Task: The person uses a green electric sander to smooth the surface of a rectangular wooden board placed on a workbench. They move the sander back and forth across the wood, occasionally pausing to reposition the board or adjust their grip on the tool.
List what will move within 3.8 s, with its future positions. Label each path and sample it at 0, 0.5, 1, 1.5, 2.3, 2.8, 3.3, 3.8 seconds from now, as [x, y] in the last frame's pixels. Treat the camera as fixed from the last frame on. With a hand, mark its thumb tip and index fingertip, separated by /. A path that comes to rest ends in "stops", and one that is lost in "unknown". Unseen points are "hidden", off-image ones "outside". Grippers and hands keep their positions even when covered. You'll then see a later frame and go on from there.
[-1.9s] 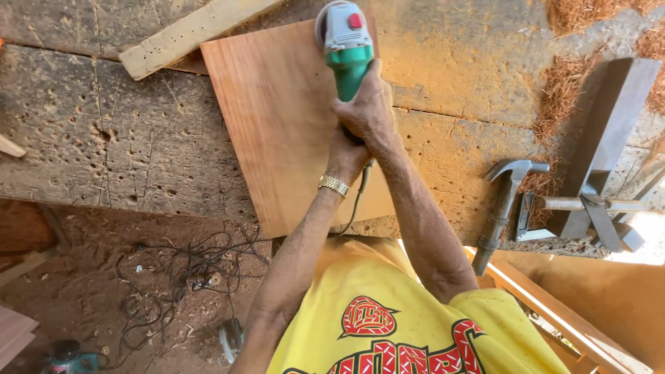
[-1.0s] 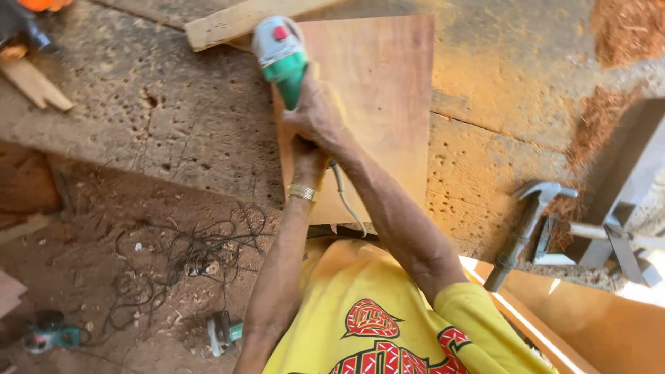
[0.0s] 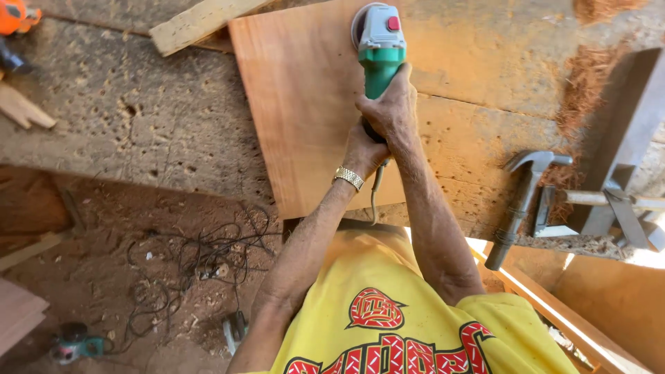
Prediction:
green and grey electric sander: [381, 60] [248, 88] [375, 73] [282, 93] [490, 316] [458, 269] [420, 215] [366, 172]
rectangular wooden board: [322, 108] [322, 108] [322, 108] [322, 108] [445, 124] [481, 125] [456, 188] [456, 188]
left hand: [411, 137]/[388, 116] [379, 140]/[362, 123] [393, 144]/[379, 126] [326, 159]/[315, 135] [379, 200]/[414, 184] [441, 194]/[455, 154] [381, 251]/[371, 220] [380, 244]/[364, 210]
right hand: [363, 94]/[392, 71] [258, 122]/[277, 87] [354, 106]/[385, 80] [280, 125]/[298, 94] [463, 311]/[493, 316] [434, 266]/[464, 267] [398, 228]/[425, 216] [350, 196]/[375, 186]

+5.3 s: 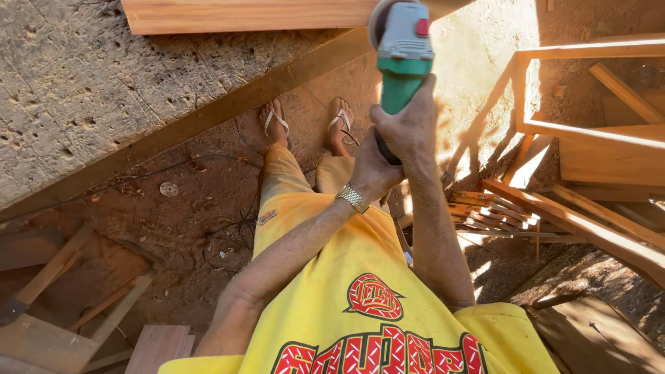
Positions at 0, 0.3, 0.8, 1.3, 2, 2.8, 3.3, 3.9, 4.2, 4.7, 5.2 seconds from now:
green and grey electric sander: [403, 71] [383, 71] [307, 78] [212, 73] [256, 48] [345, 38] [339, 49] [235, 62] [168, 65] [225, 41] [307, 38]
left hand: [421, 164]/[393, 128] [407, 164]/[378, 127] [352, 161]/[329, 133] [285, 147]/[267, 127] [320, 137]/[302, 114] [386, 132]/[364, 101] [375, 141]/[354, 109] [300, 143]/[280, 120] [258, 135]/[236, 117] [300, 129]/[284, 111] [358, 133]/[343, 115]
right hand: [375, 105]/[410, 79] [359, 106]/[392, 79] [291, 113]/[320, 86] [214, 114]/[235, 80] [252, 90]/[276, 56] [330, 80]/[358, 47] [321, 86]/[350, 60] [230, 103]/[253, 70] [179, 109]/[197, 69] [230, 88]/[249, 49] [300, 81]/[328, 50]

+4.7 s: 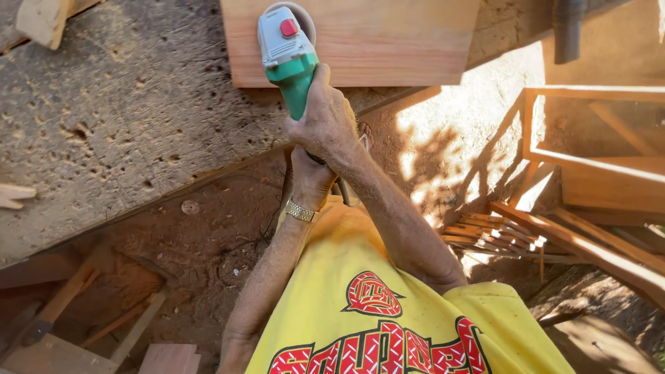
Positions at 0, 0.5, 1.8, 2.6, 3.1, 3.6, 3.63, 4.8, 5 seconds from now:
green and grey electric sander: [293, 73] [364, 71] [390, 86] [331, 90] [432, 96] [508, 97] [511, 97] [292, 58] [333, 65]
left hand: [353, 153]/[336, 135] [404, 157]/[388, 140] [424, 168]/[392, 131] [379, 164]/[360, 143] [455, 174]/[434, 147] [501, 184]/[473, 152] [501, 184]/[473, 153] [352, 141]/[332, 126] [380, 147]/[362, 130]
right hand: [293, 114]/[314, 81] [357, 109]/[384, 83] [369, 120]/[400, 91] [325, 126]/[351, 98] [419, 129]/[446, 106] [480, 123]/[513, 105] [481, 123]/[514, 103] [292, 101]/[315, 67] [328, 105]/[353, 74]

